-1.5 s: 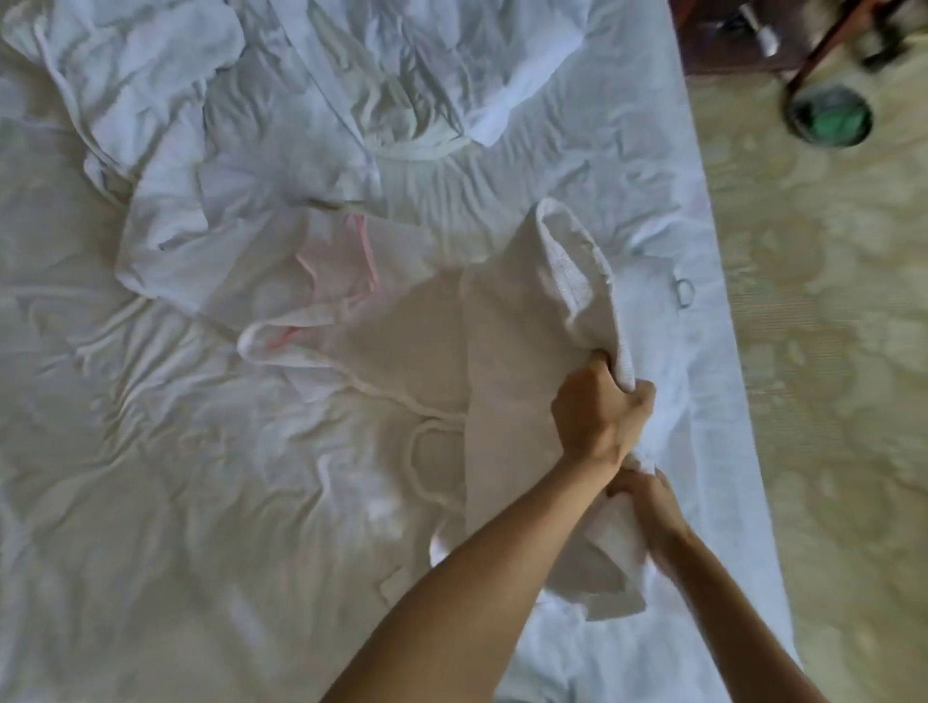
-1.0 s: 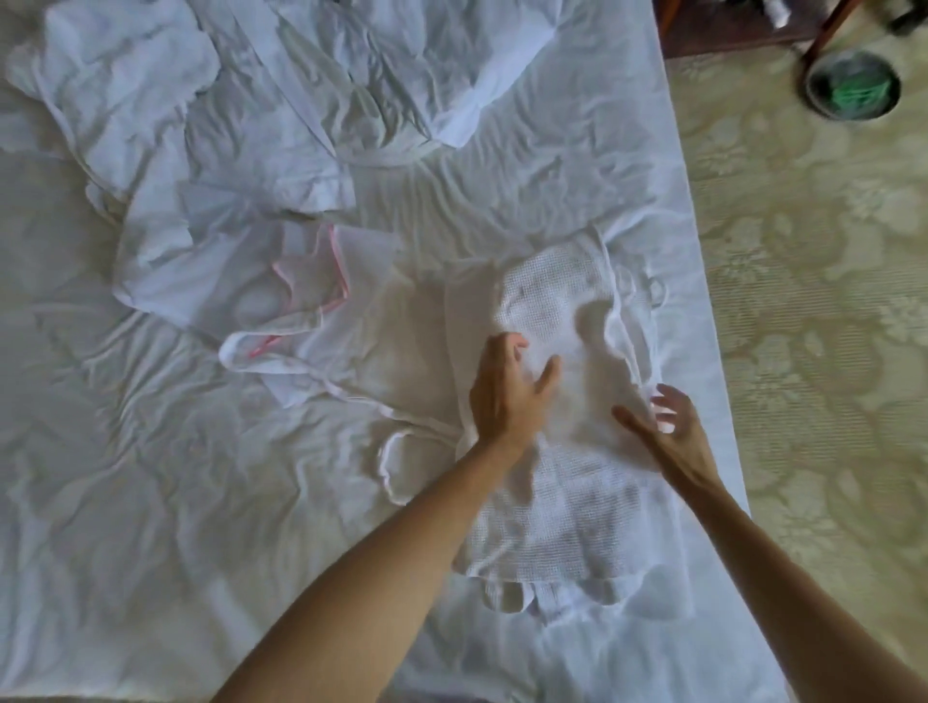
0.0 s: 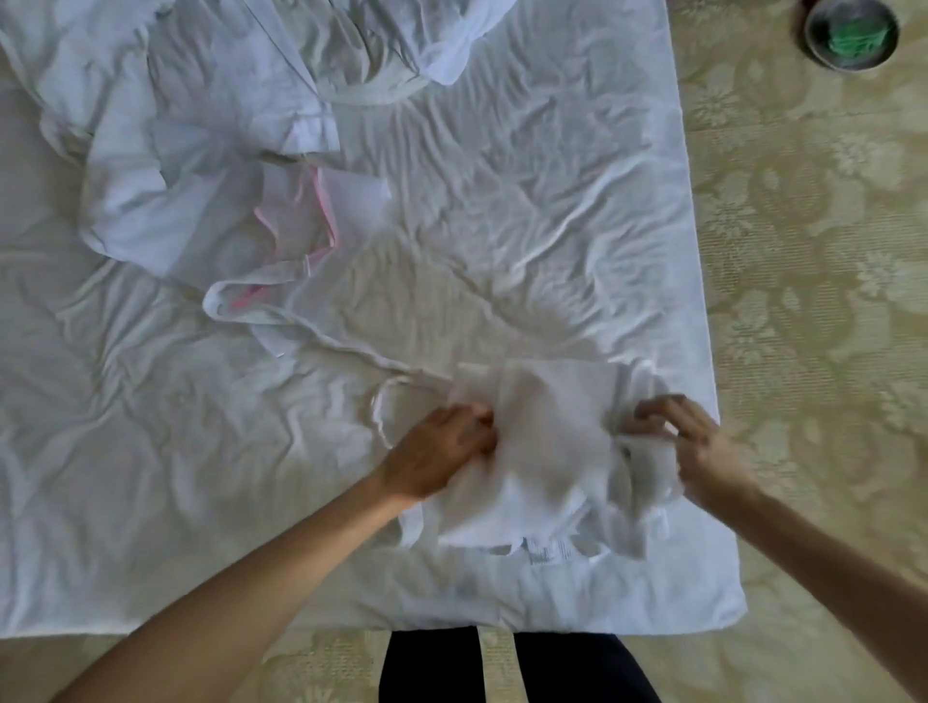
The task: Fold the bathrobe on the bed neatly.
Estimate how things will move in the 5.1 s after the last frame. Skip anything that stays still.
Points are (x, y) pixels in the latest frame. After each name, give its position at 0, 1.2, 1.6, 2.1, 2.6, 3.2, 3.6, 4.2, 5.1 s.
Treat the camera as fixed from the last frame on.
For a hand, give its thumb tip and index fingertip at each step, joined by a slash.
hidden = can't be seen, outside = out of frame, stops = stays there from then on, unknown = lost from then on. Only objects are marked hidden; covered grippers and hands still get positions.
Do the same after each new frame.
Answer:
white waffle bathrobe: (554, 457) (620, 499) (254, 592) outside outside outside outside outside outside
left hand: (474, 452)/(493, 435) (582, 494)/(551, 461) (114, 667)/(150, 580) unknown
right hand: (662, 450)/(638, 430) (673, 491)/(659, 472) (292, 582)/(335, 497) outside unknown

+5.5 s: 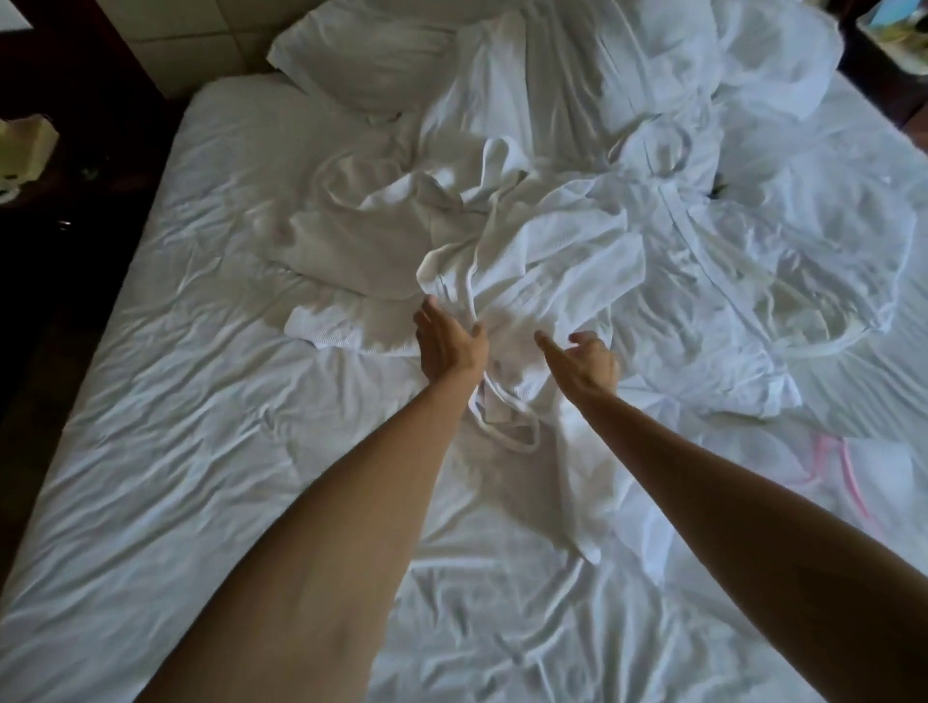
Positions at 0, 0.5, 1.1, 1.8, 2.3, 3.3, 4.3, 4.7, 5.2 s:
white waffle bathrobe: (493, 261) (498, 278) (319, 558) (320, 538) (305, 595) outside (416, 639) (250, 563) hidden
left hand: (482, 320)/(433, 301) (458, 350)/(456, 355) outside (296, 590)/(238, 587) (416, 633)/(399, 662) (607, 609)/(594, 614) (219, 511)/(217, 502) unknown
right hand: (539, 333)/(567, 340) (526, 357)/(520, 380) outside (340, 635)/(396, 607) (449, 604)/(460, 644) (745, 681)/(742, 682) (325, 408)/(338, 408) unknown

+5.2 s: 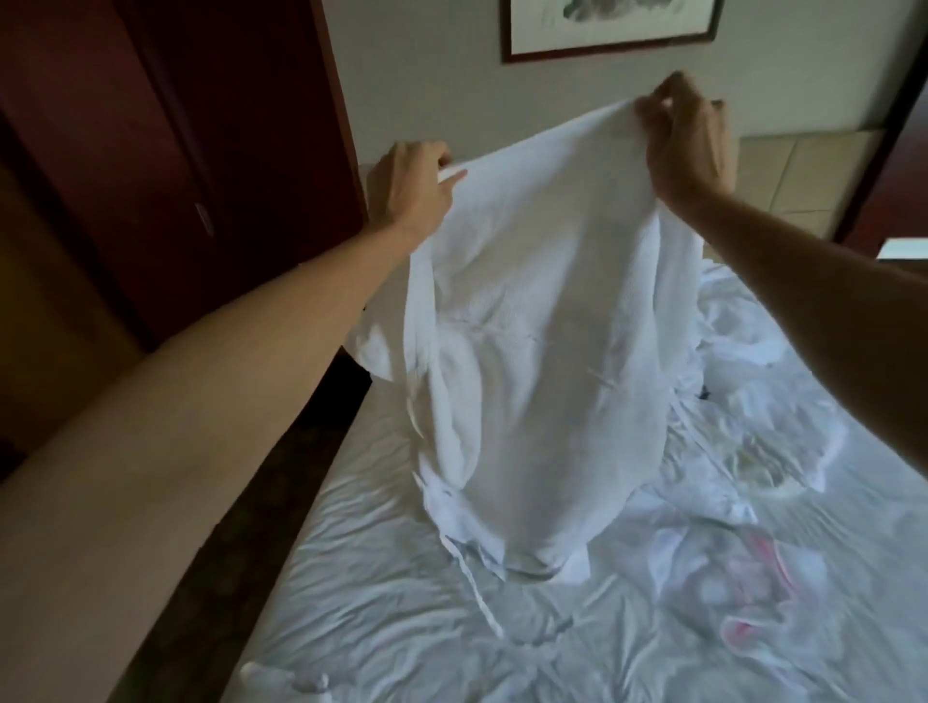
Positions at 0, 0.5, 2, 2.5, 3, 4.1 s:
white waffle bathrobe: (544, 355) (571, 584) (543, 579) (573, 609) (605, 641) (573, 615)
left hand: (462, 167)/(447, 171) (599, 645)/(599, 637) (578, 607)/(587, 611) unknown
right hand: (655, 101)/(653, 112) (758, 637)/(766, 645) (614, 641)/(617, 641) unknown

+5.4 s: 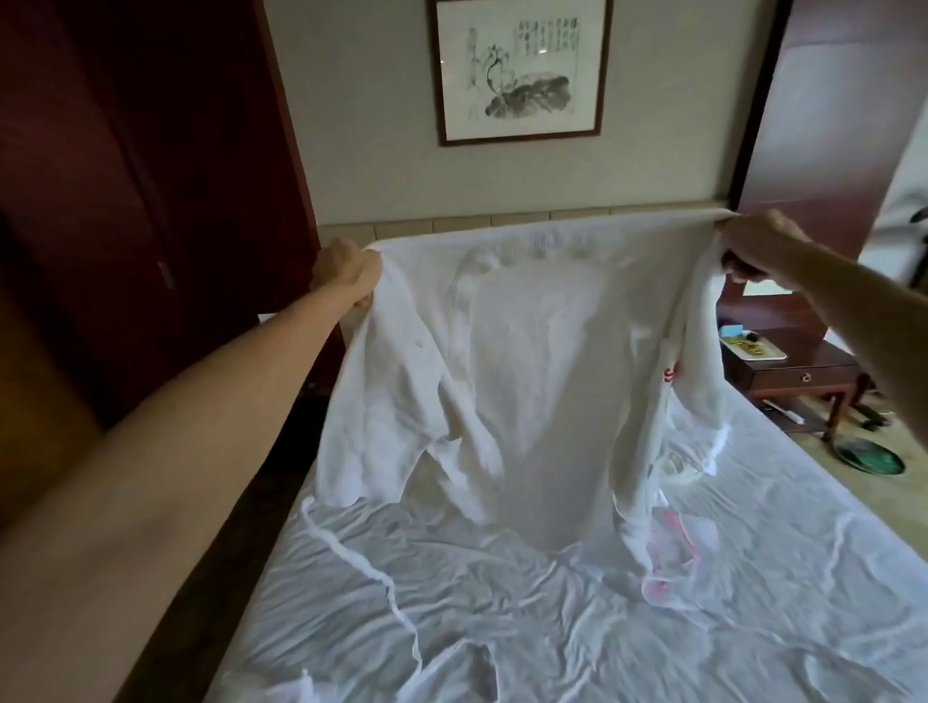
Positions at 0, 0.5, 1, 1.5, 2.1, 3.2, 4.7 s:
white waffle bathrobe: (529, 377) (533, 414) (552, 576) (535, 513) (544, 608) (525, 644) (618, 670)
left hand: (367, 258)/(364, 274) (276, 126)/(293, 137) (375, 303)/(399, 322) (436, 394)/(444, 404) (437, 668)/(449, 672) (462, 594)/(434, 602) (580, 578)/(545, 578)
right hand: (721, 225)/(720, 260) (846, 128)/(792, 139) (719, 304)/(689, 312) (616, 383)/(601, 388) (667, 688)/(652, 678) (377, 687)/(446, 673) (635, 619)/(658, 606)

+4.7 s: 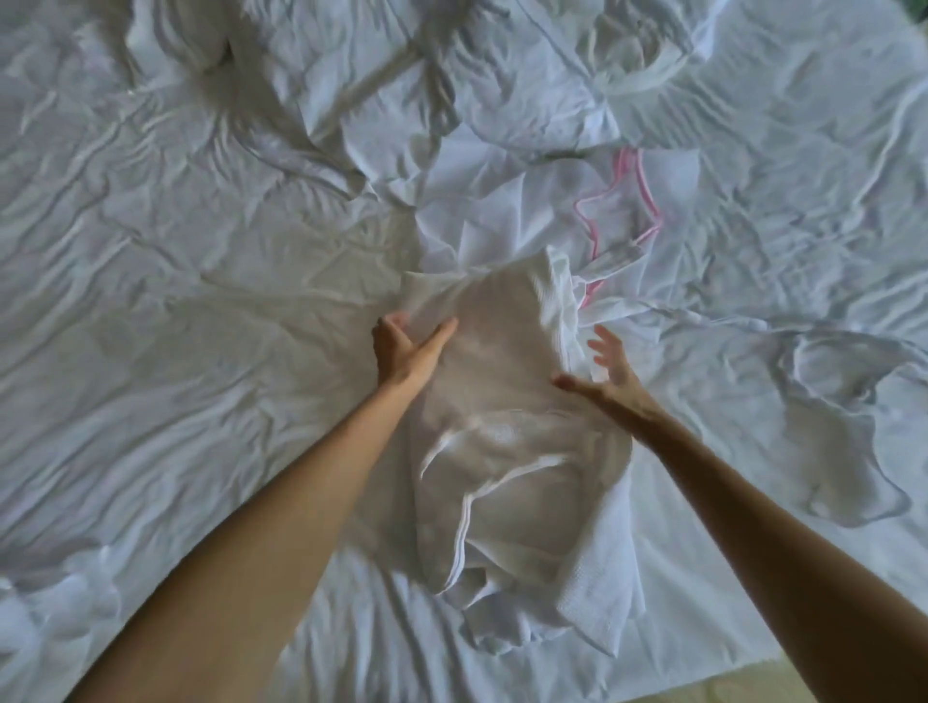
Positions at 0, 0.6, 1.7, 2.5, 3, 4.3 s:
white waffle bathrobe: (522, 435) (523, 433) (550, 537) (538, 531) (461, 529) outside
left hand: (459, 320)/(406, 322) (434, 395)/(419, 361) (476, 550)/(420, 515) (488, 551)/(474, 507) (405, 563)/(394, 530) outside
right hand: (550, 379)/(590, 330) (558, 375)/(579, 328) (652, 508)/(649, 490) (592, 530)/(651, 474) (502, 518)/(493, 502) outside

